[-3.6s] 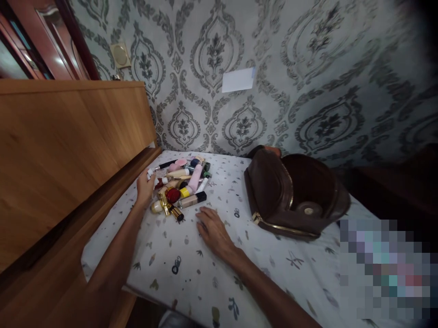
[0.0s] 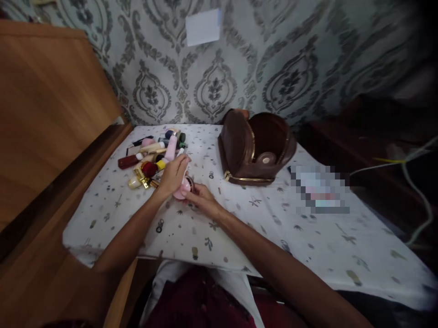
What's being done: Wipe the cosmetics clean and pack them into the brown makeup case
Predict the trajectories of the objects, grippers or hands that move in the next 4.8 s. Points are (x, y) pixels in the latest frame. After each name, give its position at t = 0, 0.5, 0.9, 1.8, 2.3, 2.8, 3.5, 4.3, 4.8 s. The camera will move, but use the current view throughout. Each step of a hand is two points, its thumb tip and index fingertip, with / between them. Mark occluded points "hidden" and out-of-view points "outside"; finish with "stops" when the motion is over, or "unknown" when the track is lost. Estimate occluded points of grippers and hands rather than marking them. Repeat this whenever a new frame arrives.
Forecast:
white wipe: (186, 172) (183, 168) (181, 169) (184, 180) (187, 179) (199, 180) (191, 173) (188, 171) (184, 166)
round pink compact: (183, 189) (194, 176) (191, 183) (191, 184) (191, 183) (196, 178) (203, 173) (201, 170) (197, 172)
left hand: (190, 158)/(192, 165) (190, 164)/(195, 160) (192, 166)/(194, 166) (186, 161)/(191, 174) (186, 162)/(193, 162) (206, 183)/(212, 167) (205, 185)/(193, 156) (204, 181)/(191, 155) (192, 167)/(194, 156)
right hand: (180, 192)/(179, 192) (197, 171)/(190, 176) (193, 174)/(189, 181) (197, 174)/(184, 184) (193, 175)/(188, 179) (204, 170)/(198, 169) (207, 166)/(200, 167) (200, 174)/(204, 164) (205, 171)/(207, 167)

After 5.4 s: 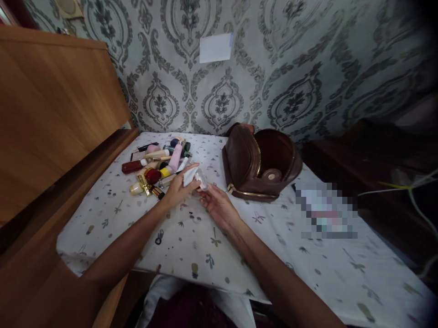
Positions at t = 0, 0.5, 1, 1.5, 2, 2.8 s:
white wipe: (190, 176) (204, 186) (195, 188) (190, 192) (185, 194) (201, 183)
round pink compact: (201, 182) (212, 182) (208, 181) (205, 182) (197, 184) hidden
left hand: (199, 180)/(199, 166) (204, 189)/(212, 174) (198, 177)/(202, 186) (196, 175)/(202, 172) (187, 167)/(195, 172) (206, 188)/(212, 173)
right hand: (205, 184)/(204, 184) (213, 178)/(206, 182) (214, 180)/(212, 175) (210, 179)/(202, 176) (203, 187)/(200, 177) (210, 183)/(206, 179)

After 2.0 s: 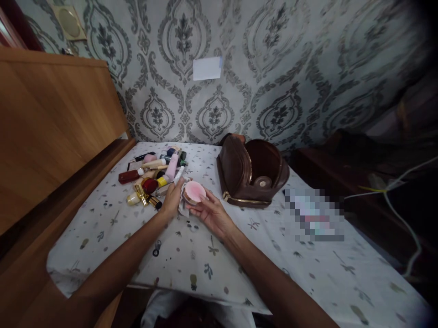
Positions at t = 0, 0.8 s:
white wipe: (183, 202) (198, 192)
left hand: (184, 177)/(192, 180) (203, 196)/(208, 182)

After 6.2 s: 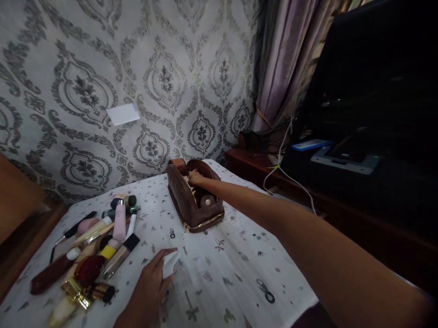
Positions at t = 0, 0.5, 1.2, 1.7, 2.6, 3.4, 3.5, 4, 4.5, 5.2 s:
white wipe: (170, 263) (164, 261) (23, 247) (36, 249) (58, 253) (172, 248) (169, 245) (140, 241) (169, 248) (156, 246)
square gold glitter compact: (62, 248) (62, 248) hidden hidden (76, 225) (150, 235) (151, 237) (157, 245) (176, 228) (167, 234)
left hand: (171, 268)/(178, 253) (168, 261)/(174, 251) (42, 248)/(45, 239) (81, 237)/(51, 240) (67, 227)/(80, 228) (168, 259)/(171, 232) (164, 252)/(169, 228) (143, 239)/(152, 232) (161, 259)/(176, 239) (161, 255)/(147, 230)

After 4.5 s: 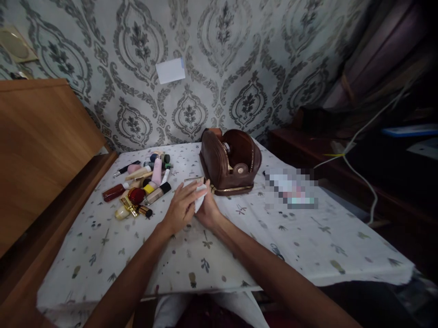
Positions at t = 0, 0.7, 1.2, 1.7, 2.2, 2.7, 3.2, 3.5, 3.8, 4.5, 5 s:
white wipe: (200, 196) (190, 191) (179, 185) (184, 190) (180, 194) (187, 198) (178, 202) (169, 185) (182, 191) (169, 189) (177, 186)
square gold glitter compact: (206, 185) (198, 186) (193, 188) (197, 182) (198, 185) (197, 186) (193, 183) (185, 194) (190, 196) (180, 195) (184, 190)
left hand: (192, 202)/(207, 191) (193, 198)/(184, 178) (180, 186)/(183, 174) (184, 191)/(183, 175) (179, 192)/(182, 181) (192, 197)/(193, 182) (181, 186)/(181, 179) (173, 182)/(174, 179) (185, 190)/(191, 186) (174, 183)/(178, 179) (190, 199)/(183, 173)
right hand: (204, 178)/(187, 183) (203, 179)/(190, 181) (205, 179)/(189, 180) (209, 176)/(193, 175) (200, 179)/(199, 171) (194, 185)/(206, 171) (186, 193)/(197, 173) (180, 205)/(184, 179) (180, 202)/(186, 179) (187, 191)/(186, 179) (189, 188)/(189, 184)

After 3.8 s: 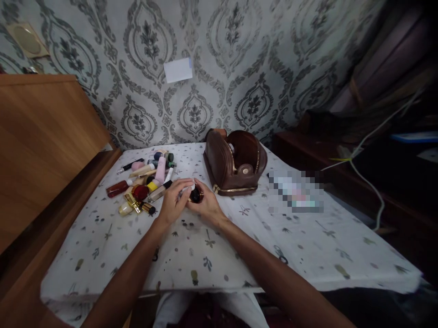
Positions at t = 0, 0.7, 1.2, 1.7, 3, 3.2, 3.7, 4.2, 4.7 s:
white wipe: (188, 189) (175, 187) (183, 183) (177, 187) (179, 182) (179, 187) (183, 185) (187, 182) (185, 181)
square gold glitter compact: (195, 194) (186, 192) (190, 187) (190, 192) (191, 182) (193, 181) (189, 180) (199, 183) (199, 182)
left hand: (190, 188)/(196, 184) (180, 180)/(184, 177) (195, 197)/(189, 171) (185, 184)/(184, 180) (182, 183)/(182, 170) (184, 183)/(182, 172) (199, 197)/(208, 188) (187, 186)/(187, 177) (185, 185)/(183, 172)
right hand: (185, 200)/(191, 178) (193, 189)/(191, 178) (195, 186)/(194, 183) (192, 187)/(195, 190) (193, 190)/(195, 176) (194, 191)/(200, 174) (189, 199)/(198, 178) (189, 194)/(206, 177) (193, 189)/(206, 180)

